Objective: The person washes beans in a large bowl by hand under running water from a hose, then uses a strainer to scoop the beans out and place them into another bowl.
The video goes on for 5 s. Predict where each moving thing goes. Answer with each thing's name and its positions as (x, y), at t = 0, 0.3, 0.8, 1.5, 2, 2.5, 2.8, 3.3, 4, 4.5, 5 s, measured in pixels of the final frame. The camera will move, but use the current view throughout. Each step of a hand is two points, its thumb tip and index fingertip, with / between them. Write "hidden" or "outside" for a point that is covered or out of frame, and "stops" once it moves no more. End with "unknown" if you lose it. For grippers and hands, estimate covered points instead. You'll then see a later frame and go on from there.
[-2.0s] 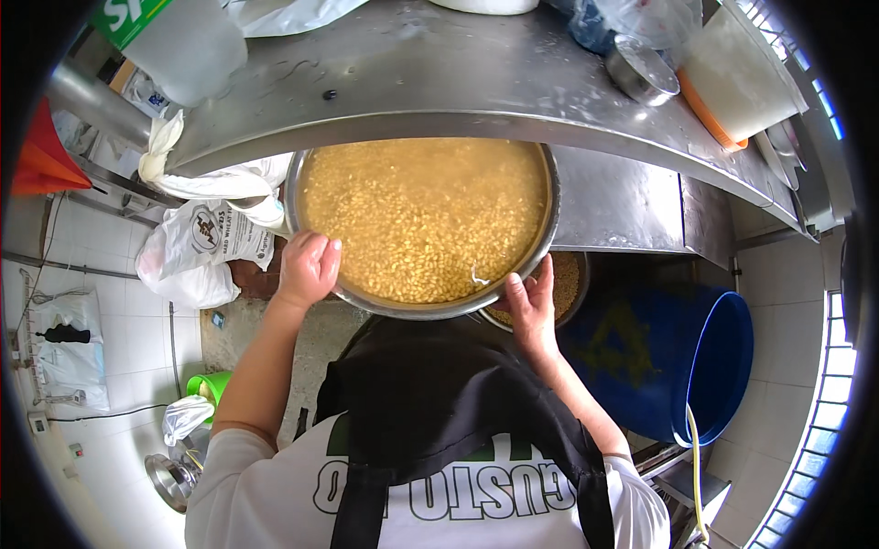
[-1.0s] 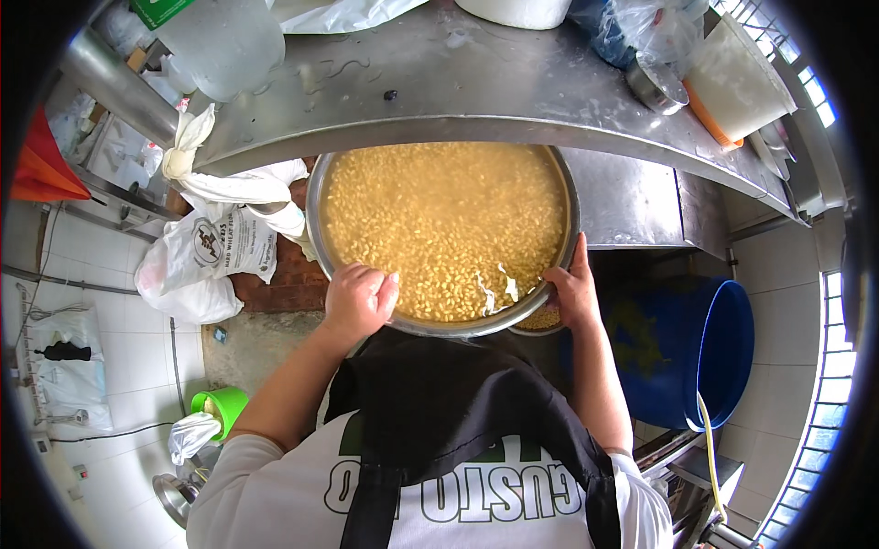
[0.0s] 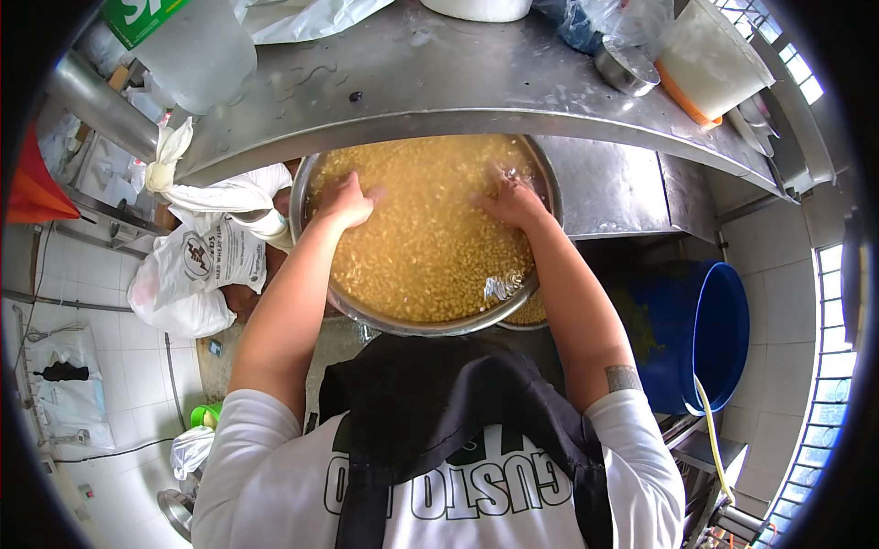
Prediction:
left hand: (382, 187)/(351, 163) (394, 187)/(356, 167) (392, 187)/(373, 184) (384, 183)/(382, 187) (402, 180)/(409, 192) (396, 170)/(410, 185) (397, 168)/(412, 179) (419, 219)/(411, 201) (405, 297)/(396, 292) (373, 278)/(369, 270) (392, 261)/(388, 252)
right hand: (472, 196)/(491, 159) (463, 199)/(490, 160) (454, 194)/(489, 177) (457, 182)/(471, 191) (458, 178)/(454, 175) (460, 173)/(448, 172) (459, 179)/(446, 171) (452, 203)/(450, 181) (462, 270)/(459, 250) (462, 224)/(463, 217) (462, 205)/(468, 201)

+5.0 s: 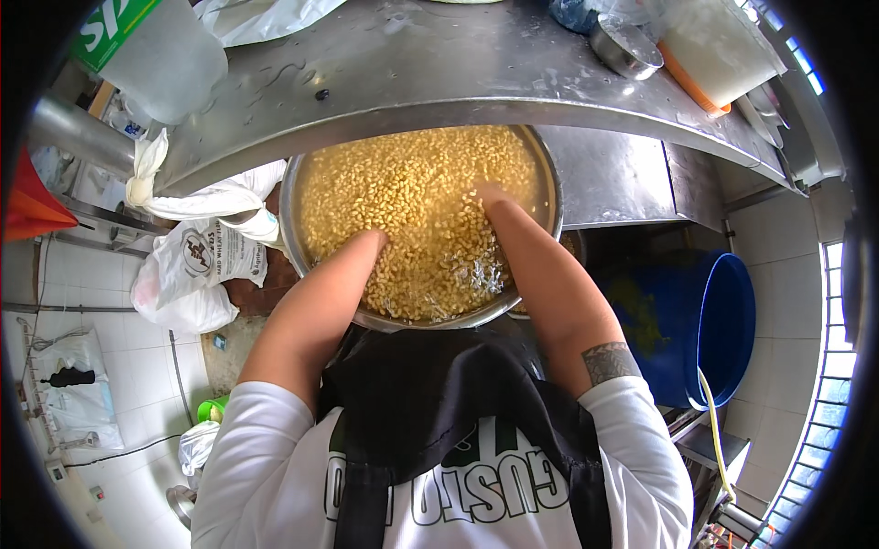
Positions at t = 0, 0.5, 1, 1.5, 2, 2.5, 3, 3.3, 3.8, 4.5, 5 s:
left hand: (397, 253)/(394, 243) (421, 205)/(424, 197) (422, 192)/(432, 191) (423, 183)/(438, 194) (420, 191)/(410, 194) (398, 235)/(391, 194) (357, 238)/(348, 240) (349, 234)/(341, 244) (356, 234)/(349, 231) (352, 249)/(343, 227) (357, 245)/(350, 215)
right hand: (469, 195)/(476, 190) (481, 194)/(480, 184) (471, 197)/(462, 180) (464, 185)/(447, 184) (451, 189)/(457, 180) (443, 240)/(442, 201) (433, 136)/(430, 104) (422, 124)/(421, 100) (419, 125)/(419, 105) (426, 180)/(421, 168) (412, 184)/(411, 178)

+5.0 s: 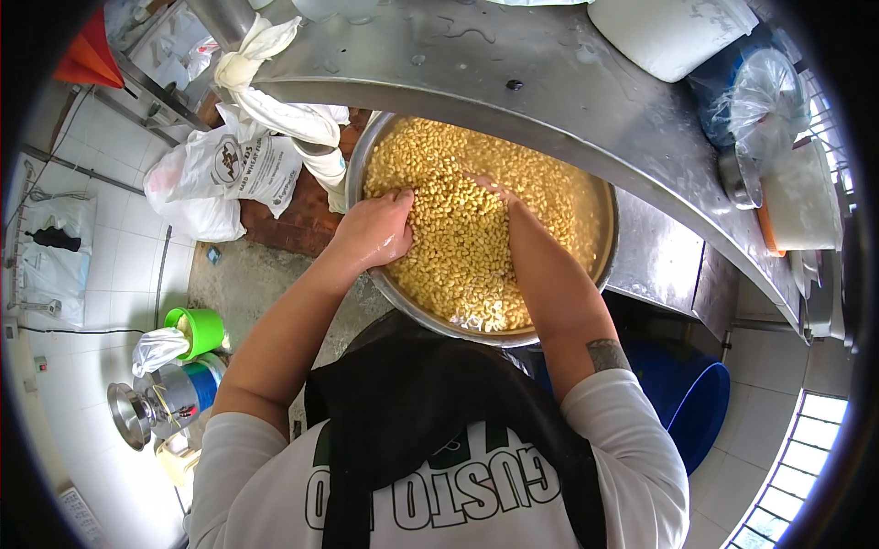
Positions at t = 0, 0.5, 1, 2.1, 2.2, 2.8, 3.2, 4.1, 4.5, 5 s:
left hand: (401, 223)/(403, 191) (396, 220)/(397, 203) (402, 220)/(405, 201) (405, 228)/(400, 206) (414, 226)/(411, 200) (408, 211)/(404, 210) (388, 193)/(381, 199) (449, 169)/(459, 180) (470, 181)/(460, 157) (440, 200)/(435, 191)
right hand: (462, 178)/(459, 171) (449, 156)/(435, 175) (485, 160)/(487, 154) (521, 190)/(530, 193) (525, 192)/(531, 190) (516, 198)/(519, 199) (463, 187)/(458, 183) (505, 190)/(494, 172) (494, 186)/(502, 172) (484, 288)/(484, 259)

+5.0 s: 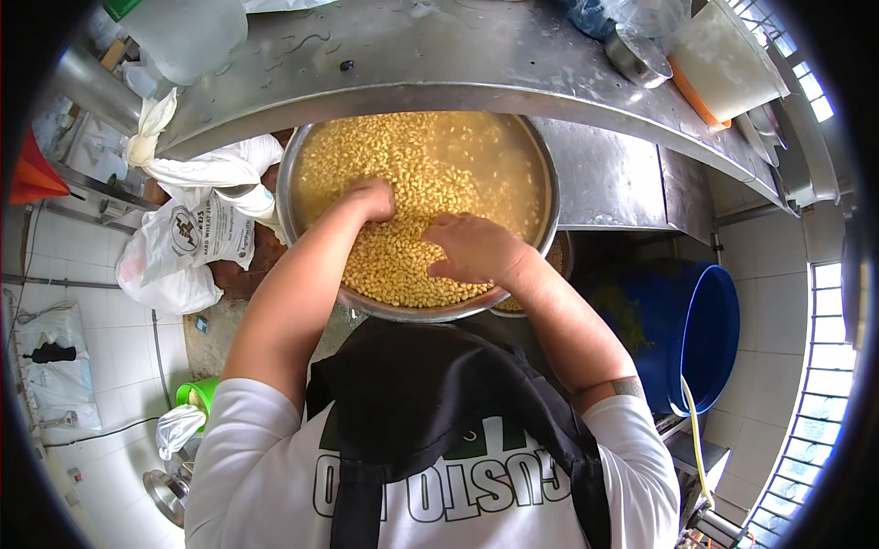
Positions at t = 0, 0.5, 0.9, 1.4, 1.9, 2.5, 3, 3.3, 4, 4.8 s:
left hand: (378, 199)/(372, 193) (386, 206)/(381, 193) (384, 200)/(381, 194) (404, 229)/(392, 209) (369, 298)/(382, 296) (381, 283)/(378, 282) (376, 268)/(377, 266) (403, 267)/(399, 264) (394, 267)/(389, 262) (396, 213)/(393, 226)
right hand: (437, 266)/(430, 239) (441, 263)/(430, 244) (437, 237)/(438, 232) (444, 221)/(443, 216) (443, 215)/(444, 208) (442, 186)/(440, 169) (389, 118)/(384, 83) (451, 125)/(452, 98) (450, 151)/(461, 149) (440, 144)/(420, 147)

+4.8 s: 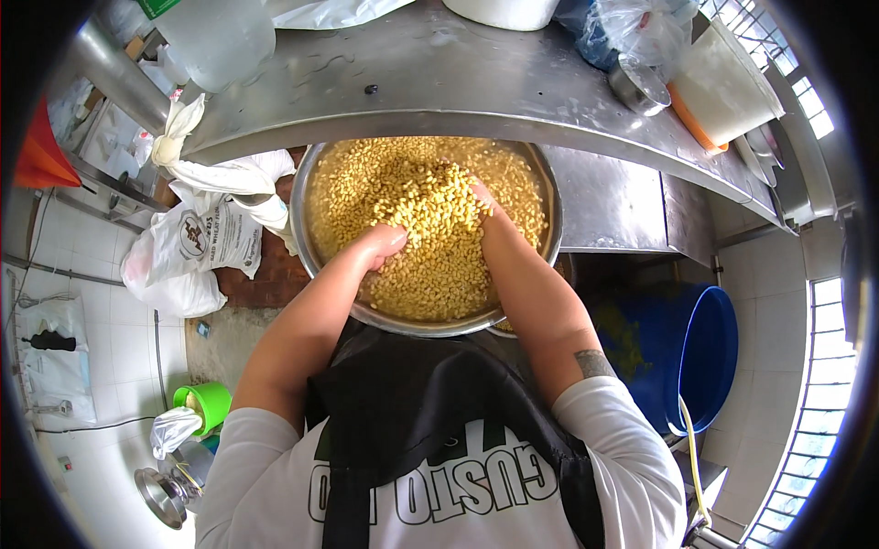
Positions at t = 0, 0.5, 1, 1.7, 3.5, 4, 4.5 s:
left hand: (405, 230)/(402, 243) (421, 212)/(415, 201) (380, 229)/(400, 195) (401, 231)/(403, 224) unknown
right hand: (450, 166)/(431, 167) (454, 172)/(449, 153) (440, 232)/(441, 197) (508, 269)/(513, 265) (504, 394)/(521, 385) (507, 410)/(520, 409) (492, 384)/(501, 381)

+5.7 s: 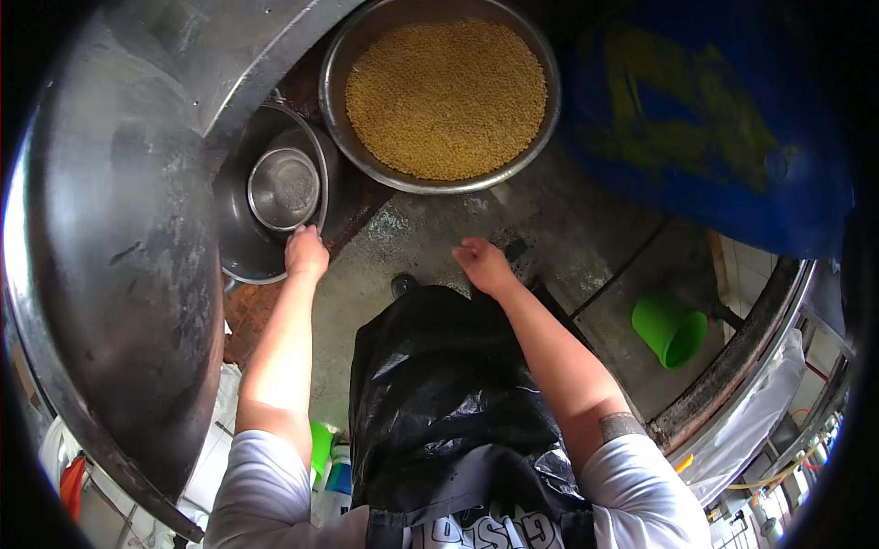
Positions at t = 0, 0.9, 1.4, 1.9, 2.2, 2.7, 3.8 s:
steel stockpot with handles: (268, 195) (313, 243) (337, 237) (316, 233) stops
round metal strainer: (284, 189) (284, 189) (353, 244) (366, 240) (341, 243) (312, 290) hidden
left hand: (317, 235)/(314, 230) (389, 312)/(378, 299) (364, 237)/(378, 244) (394, 230)/(398, 238) (327, 248)/(334, 242) (349, 347)/(338, 345) (88, 406)/(94, 403)
right hand: (454, 249)/(466, 239) (396, 257)/(404, 220) (392, 283)/(414, 252) (390, 280)/(394, 262) (369, 228)/(374, 228) (388, 258)/(362, 257) unknown

